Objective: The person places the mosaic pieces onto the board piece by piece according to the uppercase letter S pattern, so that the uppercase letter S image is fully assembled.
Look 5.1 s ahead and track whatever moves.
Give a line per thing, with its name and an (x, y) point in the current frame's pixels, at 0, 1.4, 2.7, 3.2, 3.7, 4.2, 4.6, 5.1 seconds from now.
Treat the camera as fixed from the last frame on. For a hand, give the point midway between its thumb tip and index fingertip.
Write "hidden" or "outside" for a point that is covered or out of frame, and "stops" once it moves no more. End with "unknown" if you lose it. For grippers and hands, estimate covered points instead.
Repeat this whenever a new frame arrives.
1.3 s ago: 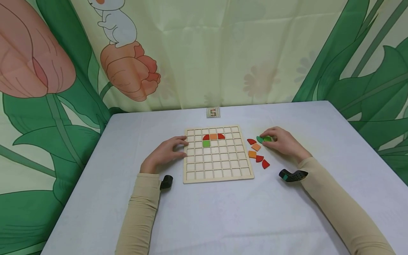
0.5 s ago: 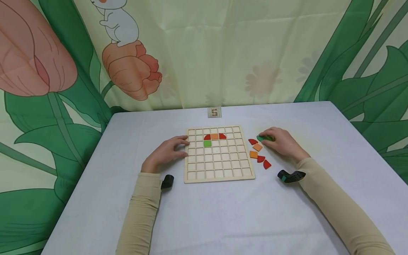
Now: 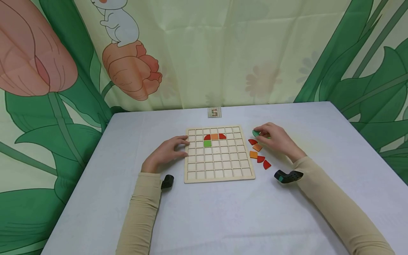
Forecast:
teal quarter-circle piece: (256, 133) (212, 149) stops
right hand: (258, 135) (214, 150) (209, 151) (210, 151) (210, 151) (217, 148) (247, 144) (272, 144)

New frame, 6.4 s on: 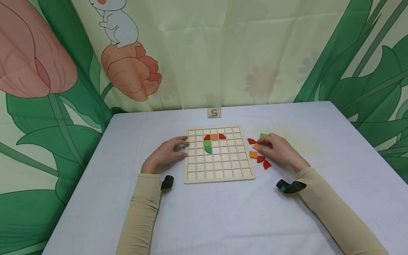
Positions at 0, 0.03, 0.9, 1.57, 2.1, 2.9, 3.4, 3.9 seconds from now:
orange square piece: (256, 147) (256, 147) (264, 149) (264, 147) (258, 143) (233, 145) (224, 146) (218, 150)
right hand: (260, 147) (260, 147) (267, 150) (266, 148) (260, 144) (234, 145) (225, 146) (218, 150)

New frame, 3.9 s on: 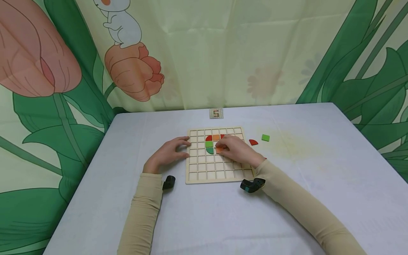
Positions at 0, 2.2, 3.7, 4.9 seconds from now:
right hand: (220, 151) (219, 151) (262, 144) (255, 146)

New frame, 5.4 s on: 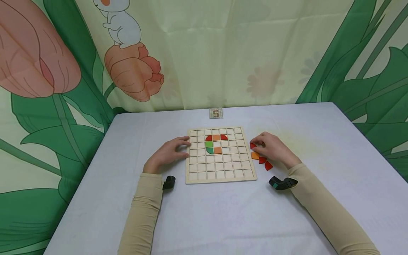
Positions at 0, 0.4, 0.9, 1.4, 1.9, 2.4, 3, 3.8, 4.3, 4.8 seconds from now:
red quarter-circle piece: (252, 145) (254, 145) (253, 145) (254, 143) (248, 143) (232, 148) (225, 150) stops
right hand: (256, 146) (256, 146) (256, 146) (256, 145) (248, 145) (232, 149) (226, 150) (226, 152) (226, 152) (231, 149)

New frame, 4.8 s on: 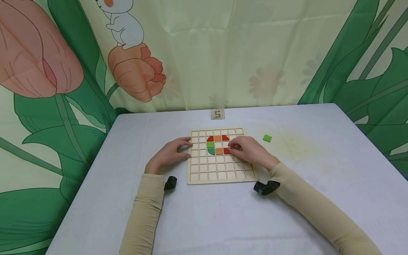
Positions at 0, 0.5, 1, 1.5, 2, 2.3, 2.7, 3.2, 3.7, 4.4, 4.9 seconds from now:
light green square piece: (268, 138) (268, 138) (268, 138) (267, 137) (267, 137) (268, 138) (270, 142) (271, 143) (270, 142) (258, 140) (239, 152)
right hand: (232, 150) (265, 140) (279, 140) (270, 137) (268, 138) (270, 139) (272, 142) (272, 143) (272, 142) (260, 142) (240, 154)

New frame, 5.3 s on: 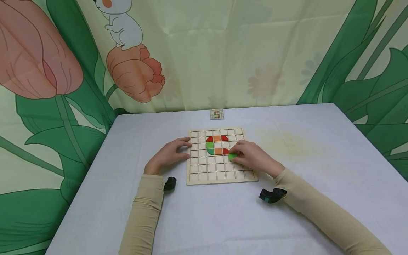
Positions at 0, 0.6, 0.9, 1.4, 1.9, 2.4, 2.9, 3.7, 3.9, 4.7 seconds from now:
right hand: (233, 158) (231, 161) (232, 159) (231, 160) (231, 160) (248, 151) (277, 147) (275, 155) (272, 157) (265, 163)

